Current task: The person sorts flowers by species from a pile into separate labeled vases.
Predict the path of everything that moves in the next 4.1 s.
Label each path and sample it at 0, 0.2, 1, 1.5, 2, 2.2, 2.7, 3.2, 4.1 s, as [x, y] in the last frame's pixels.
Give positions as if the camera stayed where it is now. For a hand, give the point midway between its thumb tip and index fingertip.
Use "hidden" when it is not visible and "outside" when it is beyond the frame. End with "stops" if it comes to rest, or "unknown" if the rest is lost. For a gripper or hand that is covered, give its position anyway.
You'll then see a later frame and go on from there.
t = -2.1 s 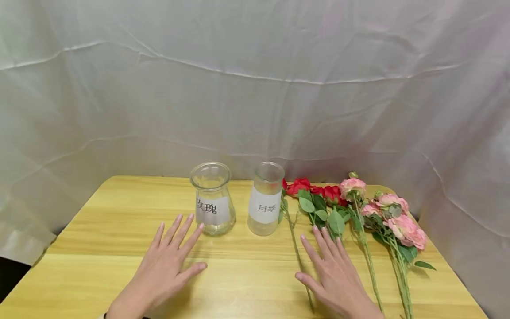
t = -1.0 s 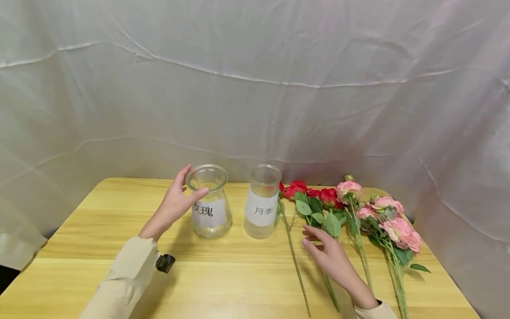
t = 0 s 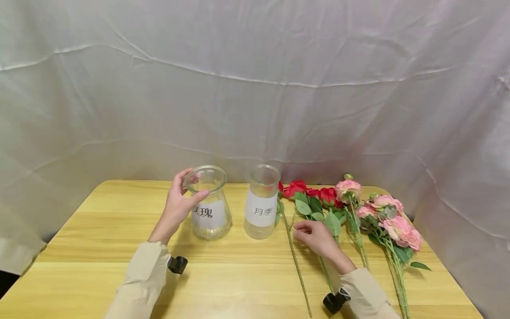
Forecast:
red rosebud with pale leaves: [289, 237] [289, 237] [289, 237] [293, 220] [302, 201] [300, 195] [298, 192] [299, 185] [274, 144]
right hand: [295, 230] [294, 234] [289, 239] [293, 227] [301, 218] [299, 216] [295, 219] [292, 219] [270, 179]

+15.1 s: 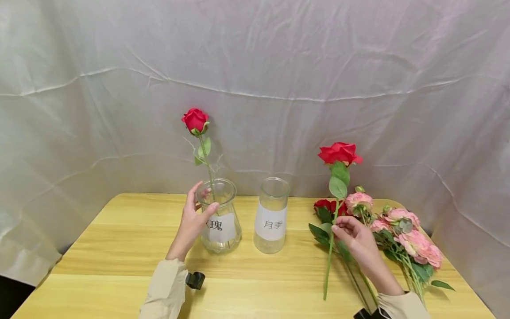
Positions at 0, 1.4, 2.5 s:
wide-open red rose: [335, 216] [310, 190] [278, 115]
right hand: [334, 225] [307, 212] [274, 146]

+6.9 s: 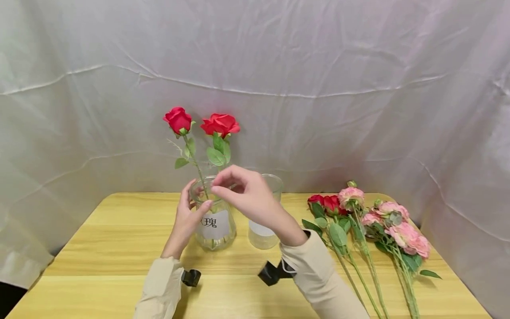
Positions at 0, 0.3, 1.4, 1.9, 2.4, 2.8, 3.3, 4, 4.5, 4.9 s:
red rose with dark leaves: [334, 246] [334, 246] [334, 246] [334, 246] [334, 246] [334, 246] [331, 247] [333, 246] [331, 241] [329, 233]
right hand: [216, 188] [261, 196] [331, 214] [339, 226] [335, 236] [336, 242] [333, 248] [335, 247] [335, 246] [334, 240]

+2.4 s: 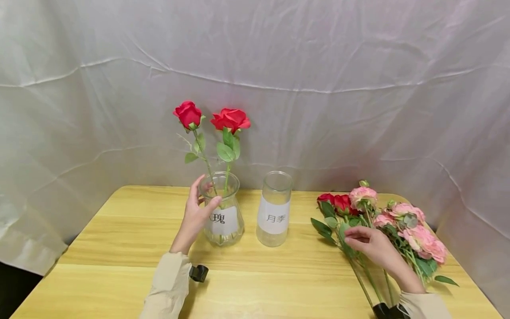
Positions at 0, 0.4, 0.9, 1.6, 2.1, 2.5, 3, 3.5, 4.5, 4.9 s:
red rose with dark leaves: [343, 248] [343, 248] [342, 249] [344, 249] [343, 243] [341, 235] [343, 221] [342, 214] [325, 207] [315, 194]
right hand: [345, 237] [346, 243] [343, 248] [345, 248] [345, 247] [344, 241] [344, 231] [340, 231] [322, 224] [312, 213]

